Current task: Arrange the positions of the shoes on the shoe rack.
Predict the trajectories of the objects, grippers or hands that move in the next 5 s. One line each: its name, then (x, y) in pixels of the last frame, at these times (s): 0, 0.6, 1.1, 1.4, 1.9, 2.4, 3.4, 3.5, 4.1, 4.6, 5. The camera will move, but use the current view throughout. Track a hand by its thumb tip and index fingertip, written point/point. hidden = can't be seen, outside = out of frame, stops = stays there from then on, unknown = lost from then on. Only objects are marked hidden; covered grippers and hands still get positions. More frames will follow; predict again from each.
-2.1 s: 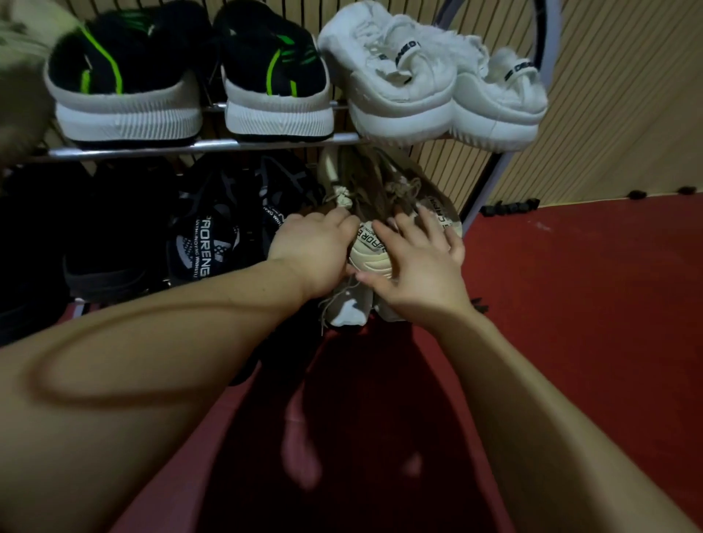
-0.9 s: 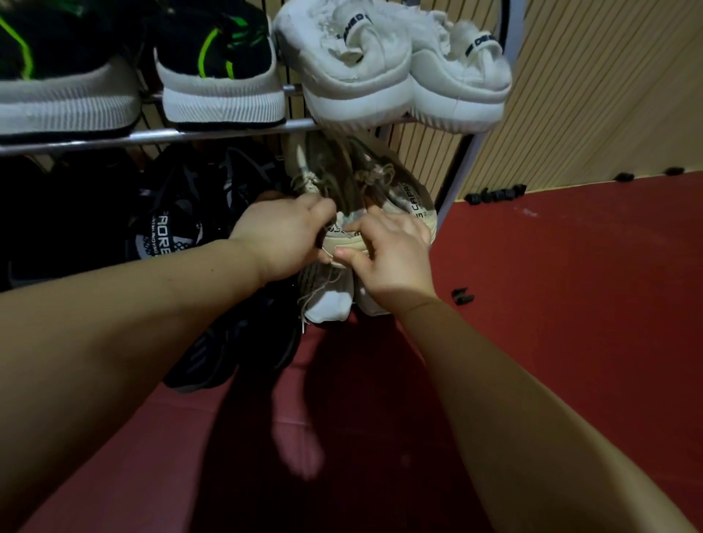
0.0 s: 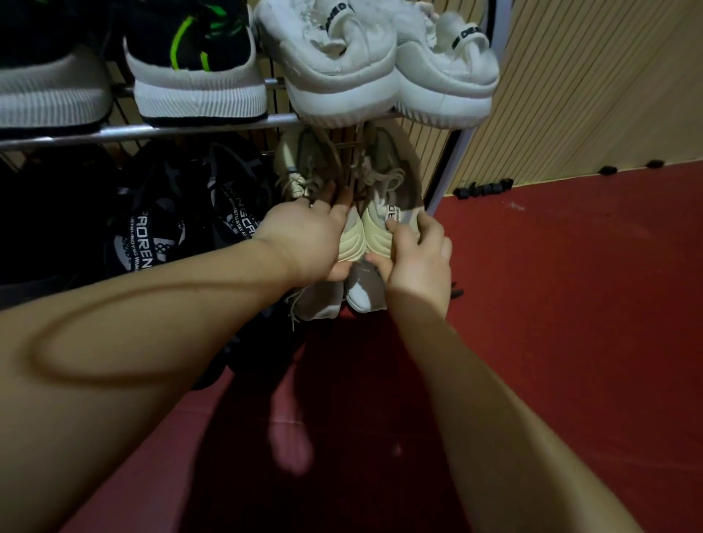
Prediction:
beige sneaker with cream sole: (316, 187) (321, 185) (322, 195) (310, 209) stops
beige sneaker with cream sole: (390, 192) (383, 184) (381, 183) (372, 202) stops
black sneaker with red tabs: (258, 341) (258, 341) (258, 341) (258, 341) (258, 341) (251, 305) (298, 372) (303, 396) (229, 491) outside outside
black sneaker with red tabs: (209, 371) (209, 371) (209, 371) (209, 371) (209, 371) (209, 371) (209, 371) (209, 371) (209, 371) (153, 331) (174, 320)
left hand: (349, 260)/(347, 182) (356, 254)/(342, 208) (335, 258)/(330, 191) (292, 304)/(295, 222) (158, 417)/(122, 347) (166, 385)/(121, 323) (242, 429)/(249, 321) (248, 430)/(280, 326) outside/(206, 429) outside outside
right hand: (369, 250)/(390, 215) (383, 234)/(395, 199) (375, 243)/(384, 191) (351, 268)/(353, 200) (262, 375)/(264, 306) (225, 346)/(280, 310) (345, 435)/(355, 353) (361, 458)/(369, 357) (310, 422)/(289, 386) (127, 376)/(196, 317) (160, 379)/(212, 314)

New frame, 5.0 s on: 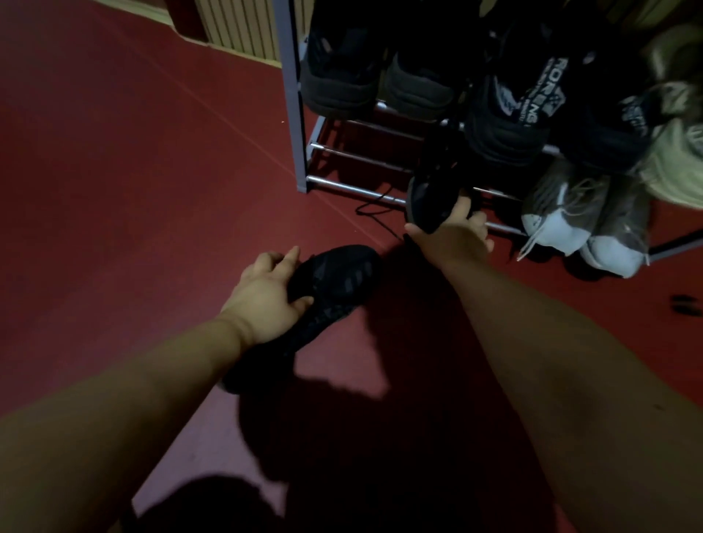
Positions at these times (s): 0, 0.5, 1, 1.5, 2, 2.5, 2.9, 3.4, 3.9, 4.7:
black sneaker with red tabs: (305, 313) (318, 323) (303, 308) (330, 294) (342, 294) (345, 288) (388, 222) (398, 205) (396, 190) (379, 169)
black sneaker with red tabs: (439, 181) (474, 221) (447, 248) (415, 322) (416, 313) (423, 316) (476, 241) (468, 227) (460, 212) (436, 189)
left hand: (313, 291)/(296, 236) (384, 282)/(374, 231) (323, 322)/(308, 251) (342, 325)/(314, 251) (321, 364)/(291, 276) (331, 359)/(304, 277) (387, 284)/(350, 214) (385, 283)/(352, 204) (388, 248)/(362, 194) (376, 205)/(343, 160)
right hand: (406, 223)/(463, 193) (440, 272)/(505, 218) (432, 271)/(471, 197) (433, 327)/(388, 314) (352, 348)/(422, 301) (386, 358)/(458, 308) (425, 285)/(497, 233) (425, 300)/(493, 244) (422, 262)/(477, 215) (416, 228)/(459, 203)

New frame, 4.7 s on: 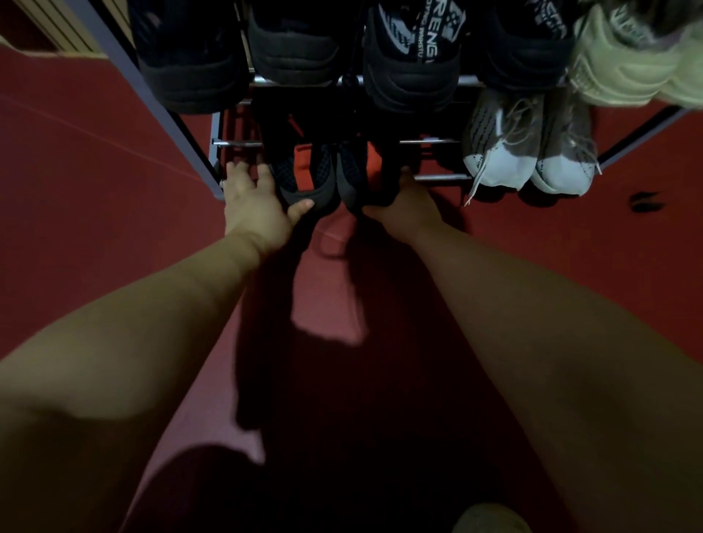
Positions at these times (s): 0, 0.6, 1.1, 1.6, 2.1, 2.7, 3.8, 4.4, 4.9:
white knit lace-up sneaker: (503, 141) (503, 141) (509, 138) (508, 152) (501, 160) (538, 287) (536, 353) stops
white knit lace-up sneaker: (566, 148) (566, 148) (566, 148) (566, 148) (566, 148) (566, 148) (566, 148) (563, 150) (544, 168)
left hand: (309, 195)/(257, 154) (425, 226)/(411, 148) (423, 231)/(405, 160) (430, 253)/(417, 195) (402, 264)/(391, 212) (469, 312)/(504, 222) (518, 361)/(497, 348) (469, 266)/(458, 229) (470, 276)/(462, 244)
right hand: (360, 206)/(399, 165) (503, 181)/(555, 168) (479, 169)/(538, 154) (497, 200)/(526, 176) (503, 200)/(525, 159) (615, 330)/(591, 288) (560, 241)/(585, 188) (533, 165)/(597, 160) (506, 178)/(582, 152)

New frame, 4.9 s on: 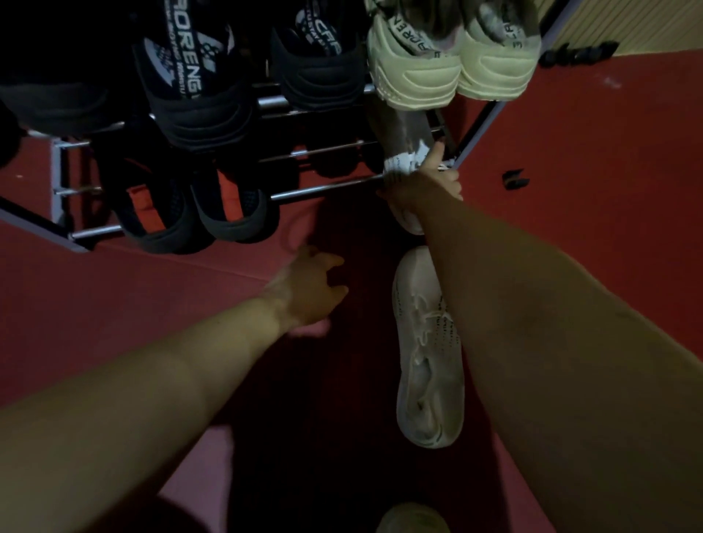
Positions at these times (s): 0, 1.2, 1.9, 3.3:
white knit lace-up sneaker: (429, 346) (429, 346) (412, 345) (374, 177)
white knit lace-up sneaker: (409, 165) (285, 364) (304, 351) (311, 192)
left hand: (344, 287)/(339, 254) (297, 456)/(248, 364) (281, 420)/(285, 379) (321, 237)/(302, 216)
right hand: (375, 180)/(441, 144) (364, 324)/(359, 247) (417, 414)/(418, 379) (377, 204)/(392, 187)

